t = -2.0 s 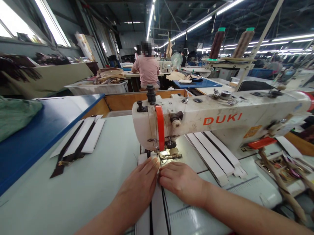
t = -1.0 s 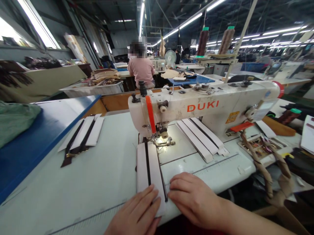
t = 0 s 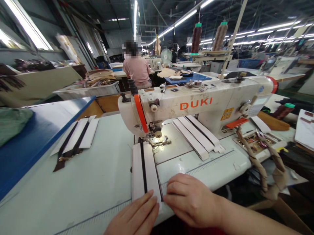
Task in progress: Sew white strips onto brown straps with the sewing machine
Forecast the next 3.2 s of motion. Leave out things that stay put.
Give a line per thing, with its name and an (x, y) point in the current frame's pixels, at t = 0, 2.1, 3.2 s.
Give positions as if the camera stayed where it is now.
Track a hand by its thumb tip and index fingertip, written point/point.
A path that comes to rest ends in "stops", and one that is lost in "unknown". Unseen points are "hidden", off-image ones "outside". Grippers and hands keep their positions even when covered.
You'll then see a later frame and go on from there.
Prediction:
brown strap with two white strips: (145, 176) (142, 161) (138, 132)
right hand: (172, 209)/(165, 204) (160, 182)/(161, 184) (155, 155)/(156, 158)

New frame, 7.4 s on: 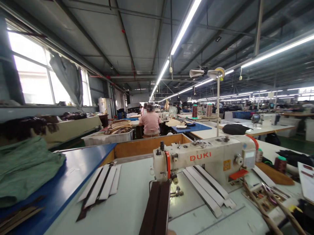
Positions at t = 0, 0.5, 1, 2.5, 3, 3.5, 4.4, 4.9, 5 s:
brown zippered strap: hidden (140, 223) (143, 229) (144, 226) (136, 233) (136, 233) outside outside outside
white strip with brown back: hidden hidden hidden (211, 219) (180, 234) outside outside outside outside

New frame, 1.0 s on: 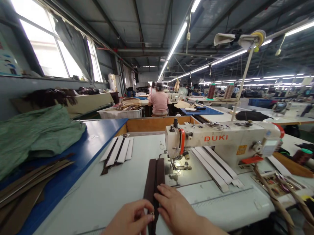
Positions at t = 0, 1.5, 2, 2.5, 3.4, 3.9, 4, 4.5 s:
brown zippered strap: (155, 189) (157, 188) (150, 192) (150, 192) (154, 195) (155, 193) (155, 199) (163, 207)
white strip with brown back: hidden (220, 193) (189, 199) (157, 205) (150, 199) (148, 197) (149, 202) (165, 209)
left hand: (152, 215)/(153, 215) (159, 210)/(166, 191) unknown
right hand: (158, 211)/(153, 196) (235, 197)/(226, 197) (181, 211)/(174, 208) (157, 200)/(163, 210) (162, 216)/(158, 196) (155, 189)/(154, 185) (156, 192)/(154, 186) (167, 227)/(165, 203)

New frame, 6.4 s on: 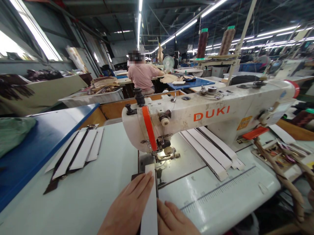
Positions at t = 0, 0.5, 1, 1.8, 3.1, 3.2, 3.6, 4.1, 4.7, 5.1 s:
brown zippered strap: (143, 208) (143, 205) (143, 205) (143, 214) (143, 212) (143, 213) (140, 227) (142, 222) (149, 201) (148, 198)
white strip with brown back: (151, 204) (150, 202) (150, 202) (150, 211) (151, 209) (151, 209) (152, 216) (153, 213) (159, 197) (159, 196)
left hand: (140, 196)/(154, 180) (141, 197)/(153, 180) (140, 197)/(153, 181) (140, 195)/(153, 180) (140, 196)/(154, 180) (139, 195)/(154, 180) (141, 191)/(155, 178) (149, 191)/(158, 185) (153, 177)/(161, 173) (154, 174)/(161, 170)
right hand: (154, 227)/(143, 214) (155, 222)/(143, 212) (154, 224)/(142, 214) outside/(141, 216) (155, 234)/(141, 217) outside/(143, 219) (158, 209)/(155, 205) (156, 211)/(160, 210) (160, 191)/(163, 191) (160, 191)/(163, 190)

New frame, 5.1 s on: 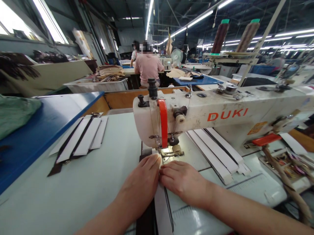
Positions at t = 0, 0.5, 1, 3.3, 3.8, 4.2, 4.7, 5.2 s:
brown zippered strap: (151, 193) (151, 199) (150, 200) (151, 197) (150, 197) (150, 196) (151, 192) (150, 194)
white strip with brown back: (160, 191) (161, 197) (163, 197) (162, 193) (162, 193) (162, 193) (162, 189) (161, 192)
left hand: (157, 169)/(163, 165) (156, 185)/(164, 171) outside unknown
right hand: (161, 186)/(165, 186) (167, 191)/(161, 184) outside/(175, 234) outside/(176, 234) outside outside outside outside

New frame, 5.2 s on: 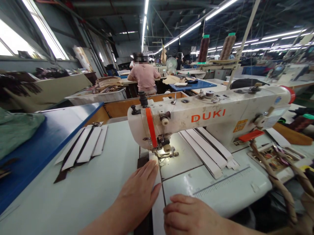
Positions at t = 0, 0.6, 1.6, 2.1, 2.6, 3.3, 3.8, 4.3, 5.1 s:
brown zippered strap: (148, 193) (147, 195) (146, 194) (145, 192) (145, 171) (145, 146) (134, 166) (135, 194) (147, 192)
white strip with brown back: (158, 190) (158, 191) (157, 190) (156, 188) (155, 169) (154, 146) (143, 162) (146, 193) (157, 190)
left hand: (157, 182)/(160, 167) outside/(168, 230) outside/(165, 234) unknown
right hand: (167, 234)/(167, 232) outside outside (170, 231)/(172, 232) (168, 200)/(167, 200) (161, 171)/(159, 167) (163, 170)/(161, 172) (152, 201)/(145, 190) (157, 186)/(156, 187)

